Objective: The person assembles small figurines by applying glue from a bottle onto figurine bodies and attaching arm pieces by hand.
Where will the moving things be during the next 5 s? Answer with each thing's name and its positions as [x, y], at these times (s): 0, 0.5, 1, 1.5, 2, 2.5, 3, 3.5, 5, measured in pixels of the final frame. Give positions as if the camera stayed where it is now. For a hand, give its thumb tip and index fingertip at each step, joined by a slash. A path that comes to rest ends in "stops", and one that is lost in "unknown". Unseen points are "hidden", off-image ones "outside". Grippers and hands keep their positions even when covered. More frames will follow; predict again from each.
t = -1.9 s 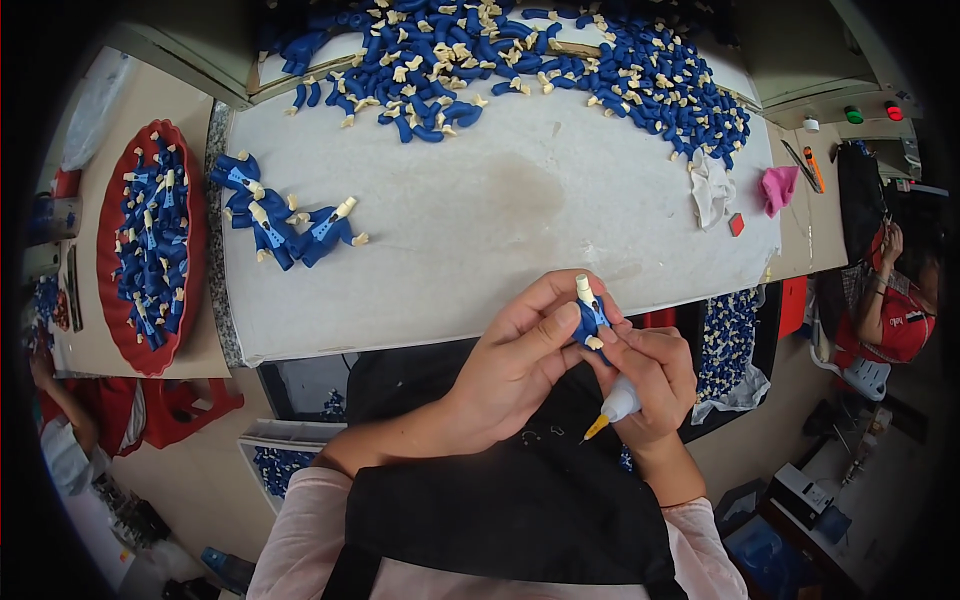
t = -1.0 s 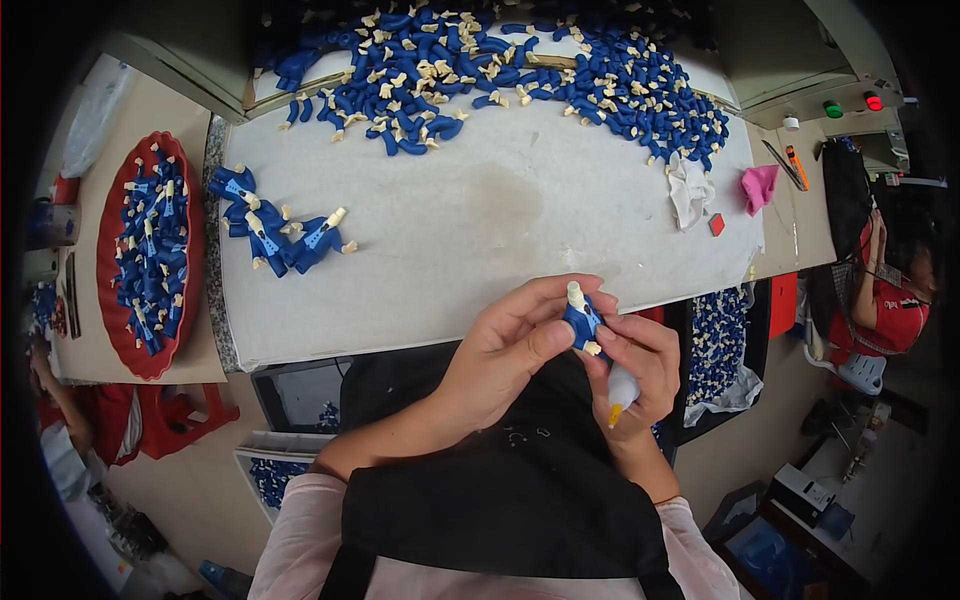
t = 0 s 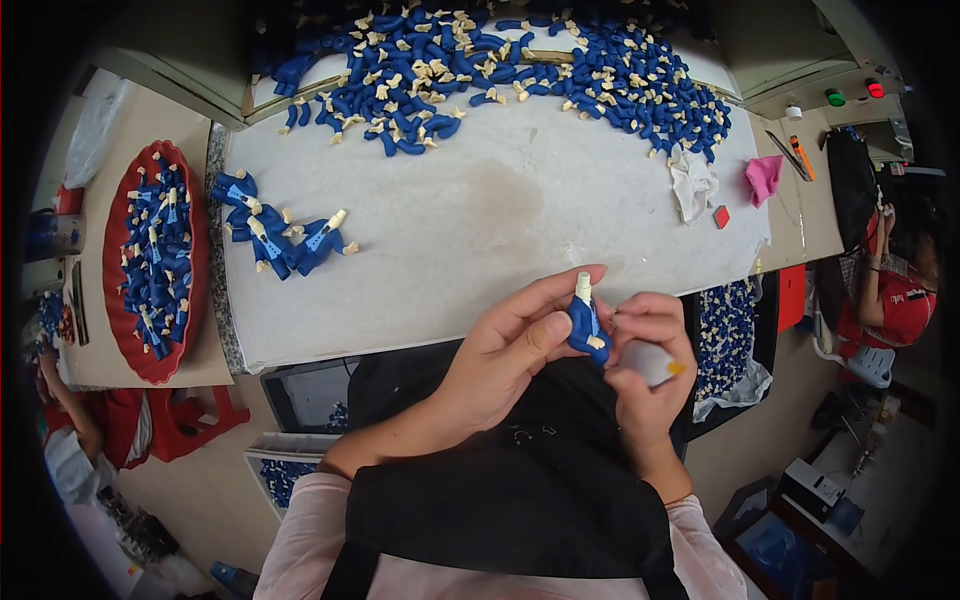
glue bottle with yellow nozzle: [646, 363] [642, 316] [670, 339] [675, 396] [660, 400] [657, 396] [657, 394] [648, 392] [521, 97]
blue figurine body with cream neck: [585, 321] [586, 324] [557, 311] [565, 326] [566, 327] [567, 326] [566, 324] [556, 311] [465, 272]
left hand: [564, 317]/[591, 273] [568, 321]/[593, 278] [543, 299]/[567, 265] [548, 310]/[585, 280] [550, 311]/[585, 281] [554, 307]/[583, 281] [552, 309]/[577, 279] [553, 313]/[561, 273] [449, 270]/[462, 225]
right hand: [594, 360]/[623, 323] [595, 325]/[604, 290] [652, 353]/[670, 315] [621, 428]/[692, 381] [601, 422]/[671, 384] [600, 415]/[673, 382] [604, 411]/[679, 379] [595, 410]/[664, 377] [508, 108]/[506, 88]

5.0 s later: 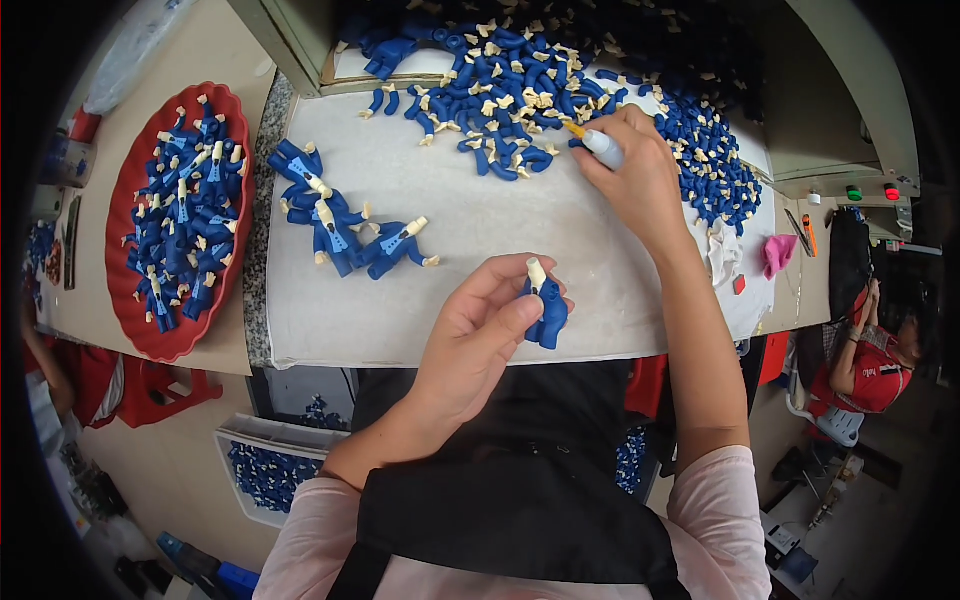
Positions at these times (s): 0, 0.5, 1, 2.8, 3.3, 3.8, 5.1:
glue bottle with yellow nozzle: [602, 147] [692, 264] [684, 366] [635, 403] [635, 398] [655, 383] [663, 374]
blue figurine body with cream neck: [545, 307] [574, 319] [597, 339] [595, 347] [595, 344] [602, 338] [612, 342]
blue figurine arm piece: [578, 142] [647, 253] [640, 341] [620, 351] [618, 346] [631, 345] [636, 345]
left hand: [533, 304]/[545, 263] [565, 313]/[575, 278] [594, 340]/[598, 302] [595, 357]/[597, 331] [593, 353]/[595, 328] [588, 342]/[597, 323] [592, 348]/[608, 328]
right hand: [587, 154]/[589, 135] [654, 256]/[645, 244] [630, 348]/[642, 332] [620, 379]/[628, 351] [618, 359]/[628, 350] [615, 352]/[631, 340] [620, 351]/[634, 338]

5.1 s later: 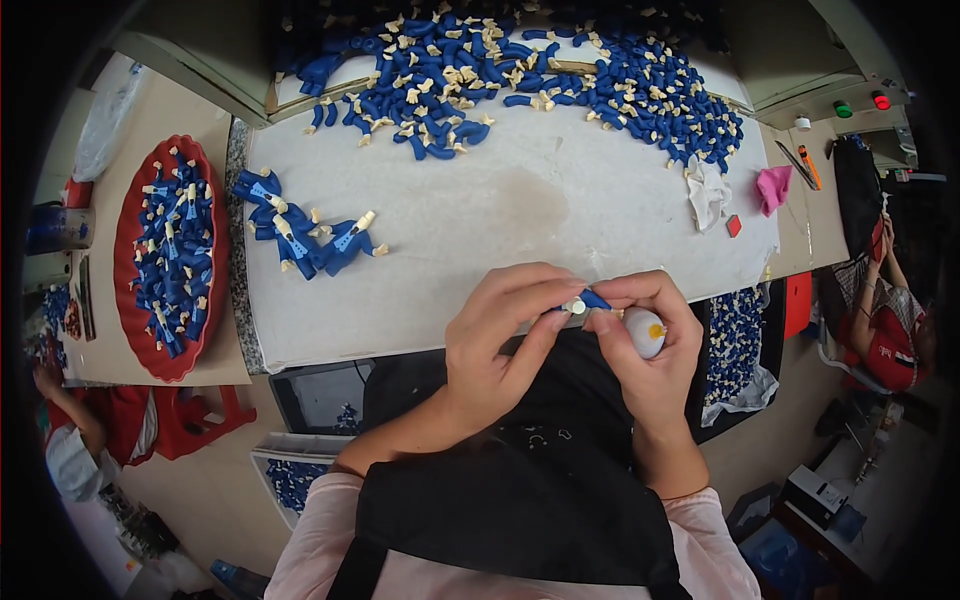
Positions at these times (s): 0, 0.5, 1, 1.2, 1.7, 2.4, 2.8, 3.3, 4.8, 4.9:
glue bottle with yellow nozzle: [643, 331] [619, 325] [665, 328] [667, 311] [687, 310] [691, 331] [739, 367] [696, 398] [679, 401] [678, 402]
blue figurine body with cream neck: [578, 303] [544, 283] [370, 234] stops
blue figurine arm piece: [597, 301] [565, 288] [432, 243] [387, 229] stops
blue figurine body with cream neck: hidden hidden hidden hidden hidden [607, 289] [599, 317] [602, 319] [592, 304] [590, 305]
left hand: [558, 312]/[566, 288] [534, 291]/[539, 255] [408, 235]/[402, 209] [529, 49]/[535, 25] outside [585, 270]/[612, 255] [575, 300]/[613, 275] [578, 304]/[608, 279] [575, 300]/[597, 266] [571, 297]/[593, 263]
right hand: [590, 311]/[604, 295] [570, 306]/[581, 284] [622, 317]/[640, 282] [630, 312]/[667, 258] [664, 324]/[694, 282] [675, 351]/[692, 281] [728, 393]/[759, 343] [641, 424]/[714, 384] [624, 418]/[700, 387] [623, 418]/[698, 386]

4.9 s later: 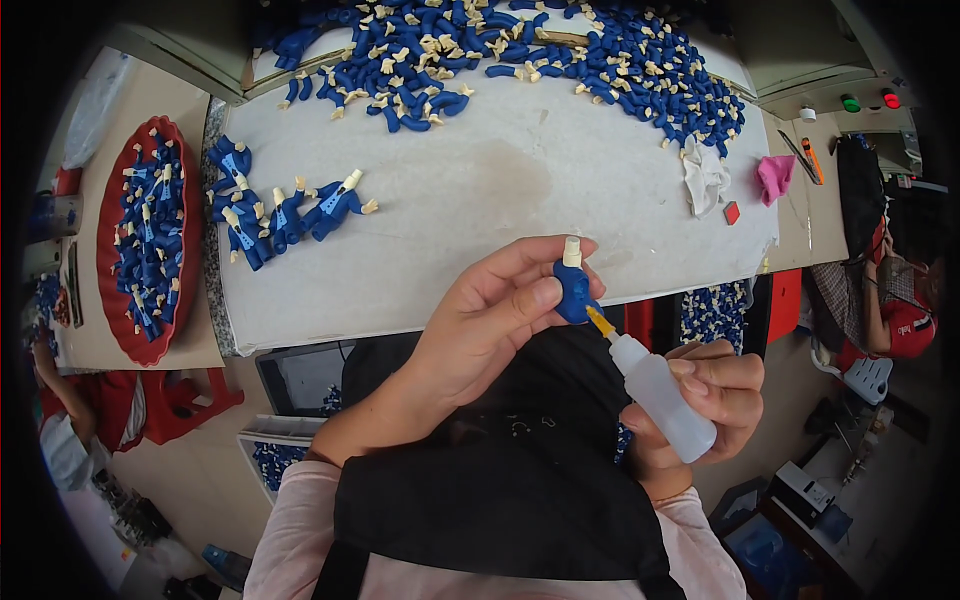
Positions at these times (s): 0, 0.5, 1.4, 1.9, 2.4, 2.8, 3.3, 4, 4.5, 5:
glue bottle with yellow nozzle: [665, 402] [672, 397] [738, 307] [679, 151] [692, 312] [665, 343] [659, 349] [617, 385] [618, 412] [610, 394]
blue figurine body with cream neck: [571, 289] [583, 306] [526, 259] [523, 251] [562, 277] [570, 289] [572, 291] [568, 294] [562, 306] [558, 310]
blue figurine arm piece: hidden hidden hidden [655, 134] [616, 271] [591, 284] [591, 286] [585, 285] [549, 319] [551, 322]
left hand: [549, 280]/[577, 244] [563, 287]/[596, 262] [495, 250]/[532, 213] [493, 238]/[527, 206] [538, 263]/[567, 235] [544, 276]/[571, 244] [549, 281]/[576, 249] [557, 294]/[573, 253] [530, 288]/[565, 255] [534, 289]/[568, 265]
right hand: [602, 416]/[688, 385] [608, 422]/[691, 378] [705, 303]/[748, 287] [664, 151]/[677, 143] [616, 285]/[626, 263] [599, 300]/[607, 280] [599, 301]/[609, 282] [602, 320]/[600, 298] [561, 370]/[595, 348] [561, 342]/[582, 332]

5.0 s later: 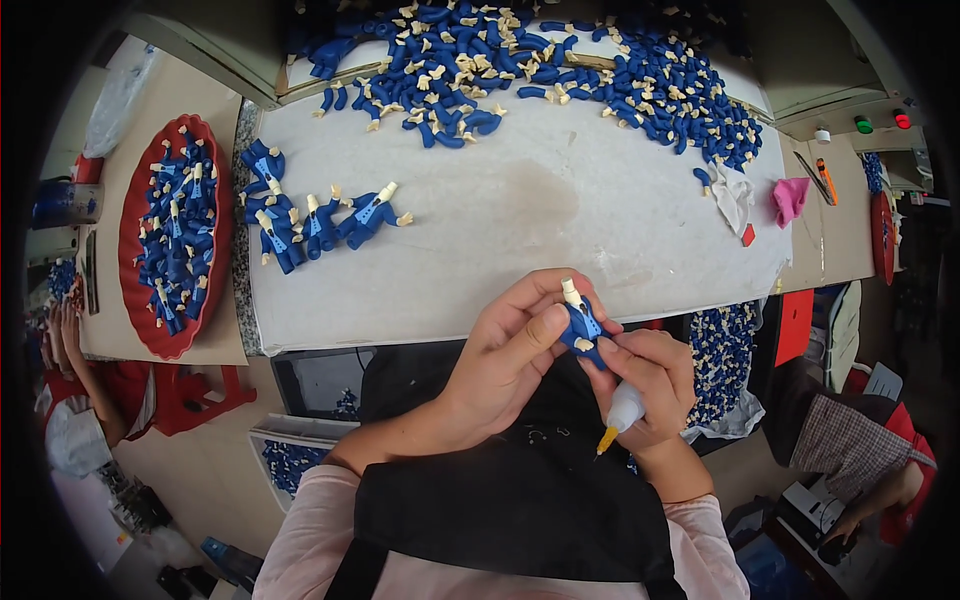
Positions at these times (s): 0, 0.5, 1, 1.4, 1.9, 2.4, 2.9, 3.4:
glue bottle with yellow nozzle: [626, 406] [624, 397] [609, 402] [678, 354] [700, 415] [678, 417] [673, 415] [669, 412]
blue figurine body with cream neck: [581, 325] [583, 314] [587, 305] [577, 305] [580, 330] [583, 336] [583, 332] [579, 328]
blue figurine arm piece: [573, 336] [575, 322] [570, 316] [560, 298] hidden hidden hidden hidden
left hand: [559, 305]/[591, 283] [559, 293]/[593, 274] [570, 290]/[600, 261] [555, 287]/[583, 256] [563, 308]/[600, 278] [570, 310]/[607, 284] [570, 313]/[604, 284] [568, 312]/[596, 276]
right hand: [581, 356]/[602, 347] [579, 340]/[603, 338] [587, 341]/[603, 337] [648, 371]/[678, 323] [635, 437]/[719, 403] [624, 431]/[700, 402] [619, 426]/[696, 403] [614, 420]/[689, 400]

